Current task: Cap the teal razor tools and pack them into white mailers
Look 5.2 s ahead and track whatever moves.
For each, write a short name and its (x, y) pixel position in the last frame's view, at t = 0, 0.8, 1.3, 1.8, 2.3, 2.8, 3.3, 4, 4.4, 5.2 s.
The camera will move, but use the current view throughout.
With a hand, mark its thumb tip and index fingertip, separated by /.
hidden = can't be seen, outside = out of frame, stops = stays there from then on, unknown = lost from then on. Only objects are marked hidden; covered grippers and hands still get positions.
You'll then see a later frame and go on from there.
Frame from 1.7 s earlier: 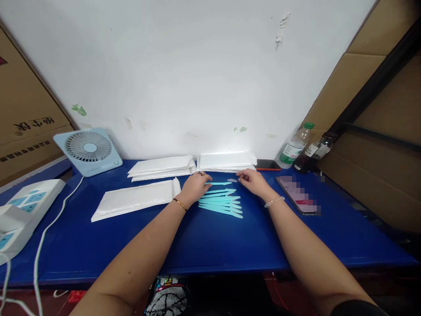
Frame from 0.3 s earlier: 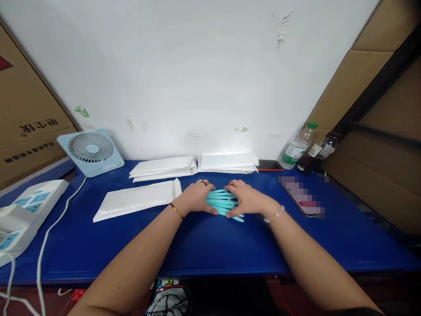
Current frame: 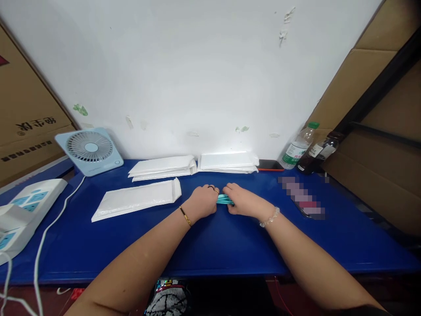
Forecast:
white bubble mailer: (137, 199) (137, 199) (139, 198) (197, 165) (200, 161) (197, 161) (197, 162) (220, 190) (219, 196) (229, 163)
bunch of teal razors: (224, 199) (240, 182) (242, 173) (256, 136) (230, 122) (215, 128) hidden hidden hidden hidden
left hand: (214, 204)/(216, 198) (237, 212)/(235, 201) (155, 215)/(161, 180) (203, 178)/(197, 158) (214, 169)/(199, 151) (209, 169)/(196, 153) (210, 170)/(196, 149) (220, 206)/(229, 182) (227, 210)/(223, 182) (164, 167)/(167, 153)
right hand: (232, 206)/(227, 201) (233, 174)/(234, 184) (232, 170)/(234, 175) (253, 121)/(239, 139) (217, 111)/(217, 130) (191, 135)/(197, 136) (201, 147)/(204, 133) (239, 198)/(232, 182) (229, 210)/(226, 183) (248, 163)/(238, 151)

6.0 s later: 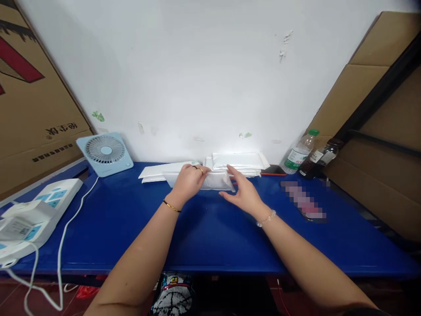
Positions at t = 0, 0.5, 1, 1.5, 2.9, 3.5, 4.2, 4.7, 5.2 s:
white bubble mailer: (205, 179) (212, 195) (210, 194) (208, 183) (171, 160) (169, 187) stops
bunch of teal razors: hidden hidden hidden hidden (219, 207) (237, 217) stops
left hand: (207, 173)/(210, 173) (211, 220)/(213, 187) (197, 205)/(202, 191) (202, 190)/(212, 182) (183, 165)/(182, 155) (190, 189)/(188, 173) (216, 198)/(215, 199) (219, 193)/(219, 194) (223, 201)/(219, 195)
right hand: (226, 191)/(229, 166) (239, 195)/(226, 199) (243, 201)/(226, 195) (233, 216)/(224, 182) (225, 206)/(220, 194) (232, 193)/(227, 189) (231, 200)/(228, 198) (231, 195)/(231, 193) (234, 192)/(234, 192)

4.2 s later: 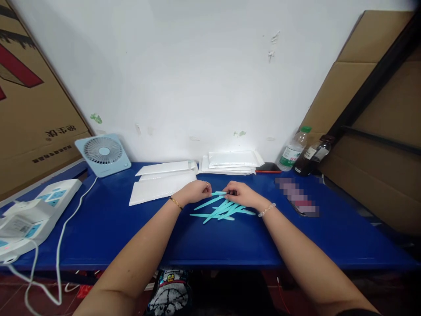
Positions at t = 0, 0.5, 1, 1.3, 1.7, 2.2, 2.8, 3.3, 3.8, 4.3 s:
left hand: (210, 195)/(209, 197) (213, 191)/(214, 192) (217, 199)/(213, 193) (214, 194)/(213, 196) (211, 189)/(211, 190) (218, 202)/(215, 203) (215, 191)/(213, 188) (221, 204)/(219, 204) (220, 190)/(218, 198) (216, 190)/(215, 194)
right hand: (225, 197)/(223, 196) (224, 192)/(225, 190) (228, 190)/(229, 190) (225, 194)/(226, 194) (231, 188)/(231, 189) (230, 192)/(229, 192) (236, 185)/(236, 185) (246, 201)/(244, 199) (241, 197)/(240, 196) (232, 192)/(232, 191)

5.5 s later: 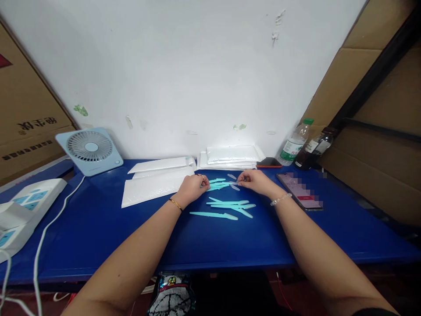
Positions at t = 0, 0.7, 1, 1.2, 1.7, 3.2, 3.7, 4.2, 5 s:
teal razor: (214, 215) (214, 215) (214, 215) (214, 215) (214, 215) (214, 215) (214, 215) (221, 214) (220, 188)
left hand: (209, 187)/(208, 187) (218, 196)/(216, 199) (213, 190)/(211, 193) (211, 187)/(210, 190) (221, 196)/(219, 194) (219, 198)/(215, 199) (211, 189)/(208, 191) (221, 217)/(217, 214) (214, 190)/(211, 191)
right hand: (239, 184)/(241, 184) (238, 198)/(240, 196) (235, 190)/(238, 190) (238, 189)/(239, 189) (245, 195)/(245, 193) (241, 202)/(242, 201) (240, 189)/(242, 190) (238, 188)/(238, 191) (244, 182)/(241, 183)

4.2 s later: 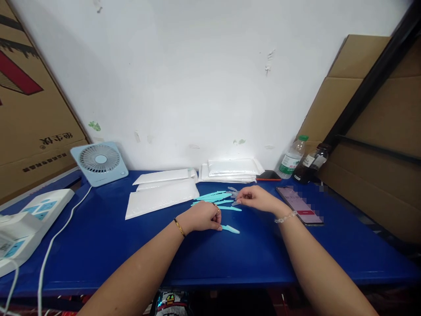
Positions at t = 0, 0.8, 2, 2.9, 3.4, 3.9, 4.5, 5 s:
teal razor: (221, 227) (220, 201) (221, 204) (221, 219) stops
teal razor: (226, 208) (226, 208) (226, 208) (224, 206) (221, 201) (223, 208) stops
left hand: (222, 231)/(217, 228) (215, 203)/(212, 204) (217, 206)/(215, 206) (216, 207)/(214, 209) (210, 201)/(209, 202) (217, 208)/(214, 209) (211, 203)/(210, 205) (208, 196)/(206, 202)
right hand: (238, 202)/(238, 204) (243, 195)/(241, 196) (229, 204)/(228, 205) (241, 201)/(244, 201) (237, 201)/(239, 202) (237, 205)/(237, 207) (234, 198)/(234, 198) (239, 194)/(239, 196)

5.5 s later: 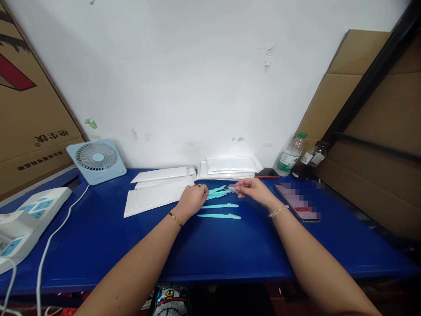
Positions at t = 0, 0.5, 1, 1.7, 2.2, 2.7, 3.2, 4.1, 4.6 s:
teal razor: (216, 190) (216, 190) (218, 193) (224, 210) stops
right hand: (236, 188)/(236, 188) (236, 187)/(235, 190) (234, 188)/(233, 190) (234, 192)/(232, 191) (232, 191)/(232, 192) (239, 191)/(238, 191) (235, 197)/(233, 197) (236, 192)/(235, 193) (235, 188)/(237, 188)

